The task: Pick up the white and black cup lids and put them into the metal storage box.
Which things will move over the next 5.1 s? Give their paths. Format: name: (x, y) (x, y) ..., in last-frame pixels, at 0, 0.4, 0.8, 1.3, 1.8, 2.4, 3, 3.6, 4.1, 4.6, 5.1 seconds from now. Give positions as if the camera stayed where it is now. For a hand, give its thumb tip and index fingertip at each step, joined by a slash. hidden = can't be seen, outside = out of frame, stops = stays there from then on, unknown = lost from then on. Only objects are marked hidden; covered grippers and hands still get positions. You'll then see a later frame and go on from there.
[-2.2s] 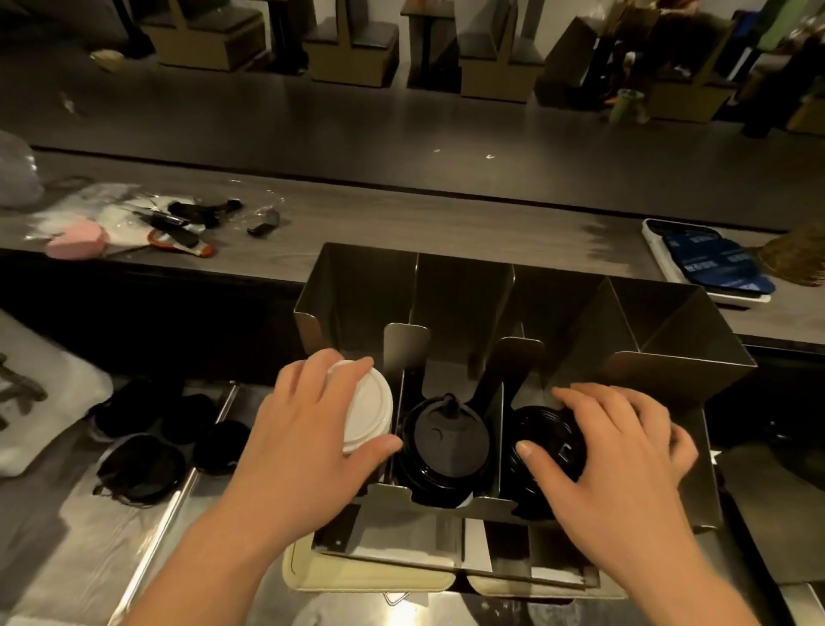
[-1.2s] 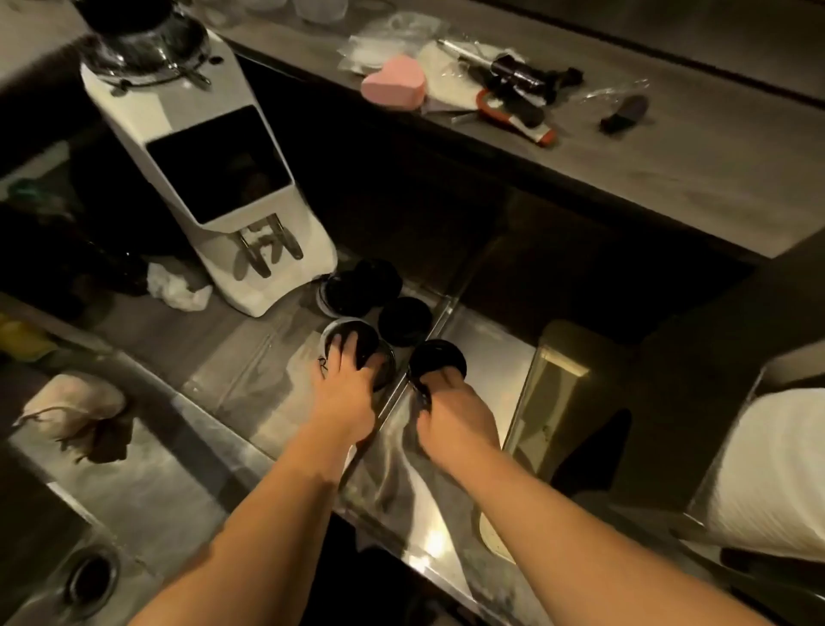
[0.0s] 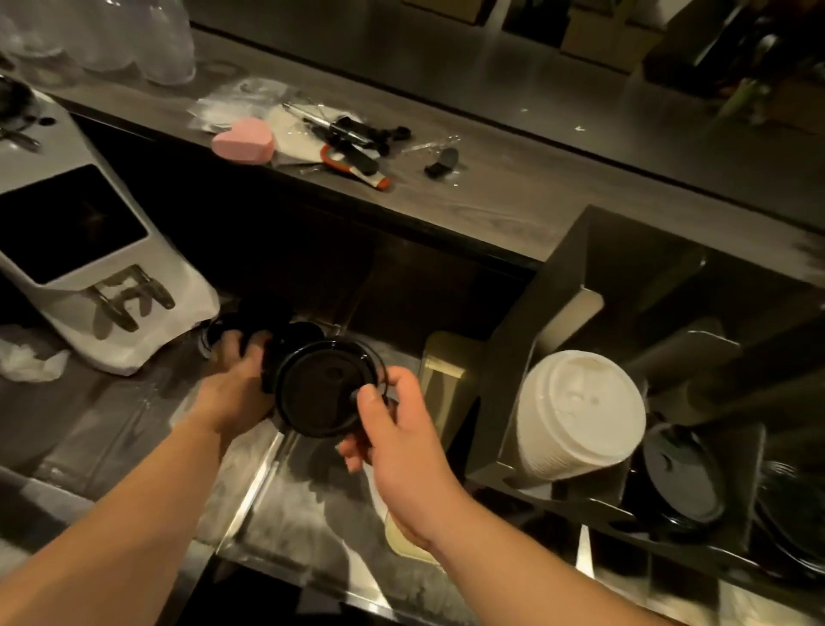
black cup lid: (330, 387) (532, 401) (821, 447) (702, 477) (629, 451) hidden hidden hidden hidden hidden hidden
black cup lid with stopper: (258, 359) (438, 297) (749, 337) (716, 379) (711, 409) (772, 484) outside outside (719, 467) (690, 472) hidden
black cup lid with stopper: hidden hidden hidden hidden hidden hidden outside outside (728, 363) (781, 373) outside
left hand: (284, 387)/(267, 337) (485, 382)/(440, 242) (752, 445)/(800, 231) (726, 484)/(749, 292) (721, 513)/(741, 320) (724, 568)/(789, 384) outside/(767, 495) outside/(794, 401) (591, 227)/(639, 295) (691, 357)/(677, 323) (813, 487)/outside
right hand: (359, 390)/(354, 383) (679, 439)/(618, 376) outside (737, 451)/(739, 414) (640, 454)/(632, 405) (794, 512)/outside outside outside (679, 496)/(702, 417) (648, 520)/(685, 429) outside

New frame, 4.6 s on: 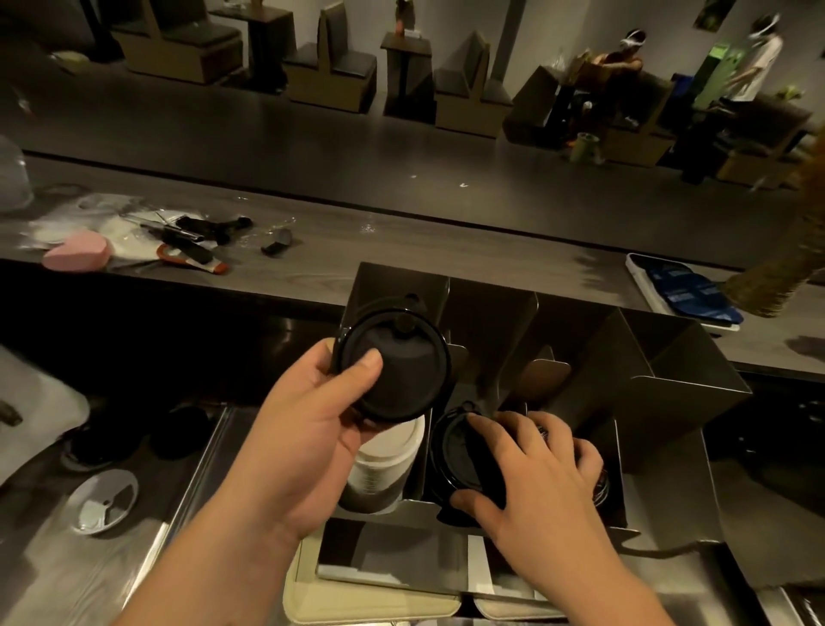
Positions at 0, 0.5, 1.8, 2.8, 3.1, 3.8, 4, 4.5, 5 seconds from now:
black cup lid with stopper: (393, 363) (473, 423) (490, 457) stops
white cup lid: (102, 502) (102, 502) (102, 502) (102, 502) (102, 502) (66, 505) outside (181, 421) (571, 452)
black cup lid: (181, 432) (181, 432) (181, 432) (181, 432) (181, 432) (139, 449) (130, 416) (285, 377) (641, 408)
left hand: (377, 364)/(390, 341) (483, 438)/(485, 400) (509, 506)/(483, 434) (246, 471)/(256, 461) (110, 529)/(103, 506) (95, 506)/(84, 519) outside/(26, 462) (181, 377)/(269, 330) (662, 424)/(678, 415)
right hand: (450, 505)/(471, 421) (471, 500)/(498, 395) (482, 475)/(476, 403) (235, 459)/(226, 461) (160, 508)/(158, 505) (161, 456)/(156, 456) (160, 420)/(153, 414) (367, 341)/(335, 326) (632, 472)/(642, 350)

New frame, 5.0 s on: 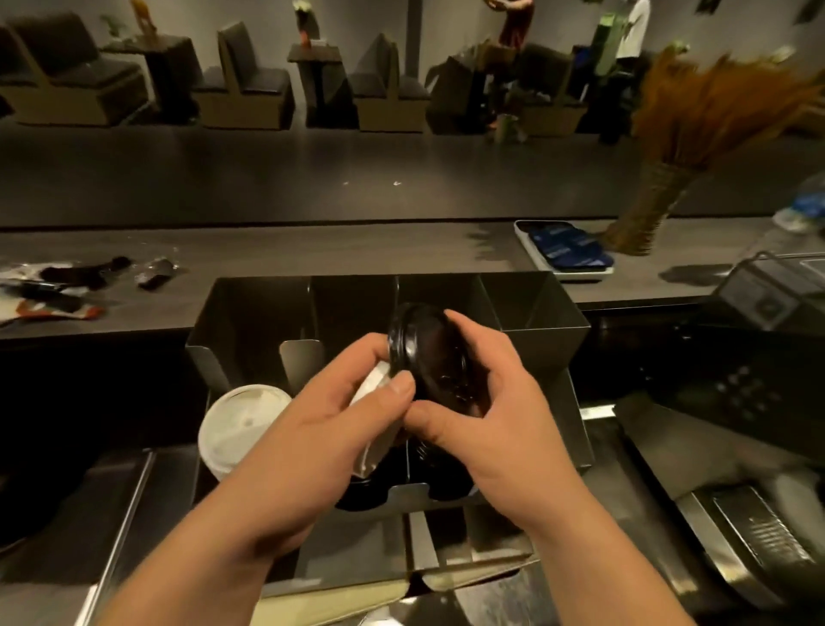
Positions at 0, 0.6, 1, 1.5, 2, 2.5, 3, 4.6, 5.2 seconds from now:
white cup lid: (375, 416) (316, 398) (251, 390) (234, 423) (237, 424) (247, 428) (238, 435) stops
black cup lid: (431, 361) (444, 428) (448, 429) stops
black cup lid: (43, 473) (43, 473) (43, 473) (43, 473) (43, 473) (43, 473) (43, 473) outside (124, 399)
black cup lid with stopper: (6, 519) (6, 519) (6, 519) (6, 519) (6, 519) (6, 519) (6, 519) outside hidden
left hand: (417, 371)/(442, 360) (294, 365)/(327, 322) (213, 376)/(251, 319) (287, 467)/(219, 368) (203, 471)/(176, 393) (224, 462)/(205, 394) outside/(2, 536) outside unknown
right hand: (398, 420)/(436, 309) (422, 449)/(439, 376) (424, 454)/(445, 372) (187, 442)/(227, 380) (203, 461)/(233, 380) (200, 477)/(214, 398) outside outside (39, 502)/(121, 338)

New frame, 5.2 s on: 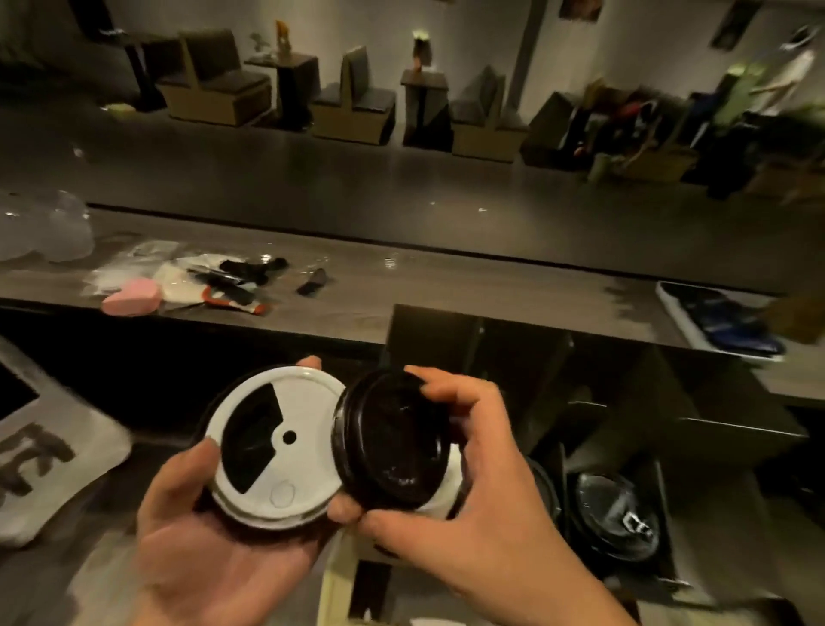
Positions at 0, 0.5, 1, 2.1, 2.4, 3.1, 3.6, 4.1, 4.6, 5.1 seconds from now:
black cup lid: (392, 439) (676, 508) (632, 515) (622, 514) stops
white cup lid: hidden hidden (517, 481) (418, 457) (413, 461) (428, 464) stops
black cup lid with stopper: hidden hidden (509, 473) (285, 472) (271, 440) (571, 451) (692, 464) (593, 421) (536, 479) (517, 494)
right hand: (339, 537)/(412, 383) (647, 547)/(678, 484) (598, 540)/(626, 449) (406, 508)/(419, 429) (395, 490)/(398, 418) (681, 431)/(618, 384) (715, 480)/(733, 420) (595, 486)/(616, 384) (515, 526)/(547, 448) (505, 532)/(527, 460)

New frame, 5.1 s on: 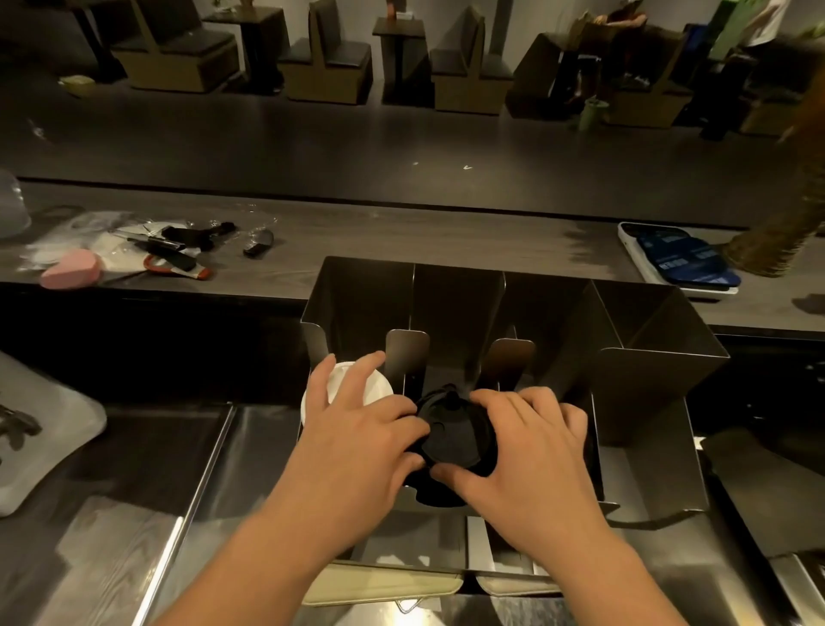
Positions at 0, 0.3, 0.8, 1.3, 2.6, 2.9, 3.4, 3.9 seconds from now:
left hand: (417, 472)/(422, 442) (408, 476)/(414, 453) (409, 452)/(419, 416) (420, 529)/(430, 441) (401, 484)/(392, 421) (390, 464)/(385, 419) (427, 492)/(425, 431) (449, 511)/(470, 418)
right hand: (432, 466)/(461, 400) (426, 464)/(457, 393) (477, 453)/(490, 398) (524, 523)/(527, 455) (431, 514)/(428, 425) (412, 509)/(410, 424) (447, 503)/(449, 419) (472, 506)/(497, 419)

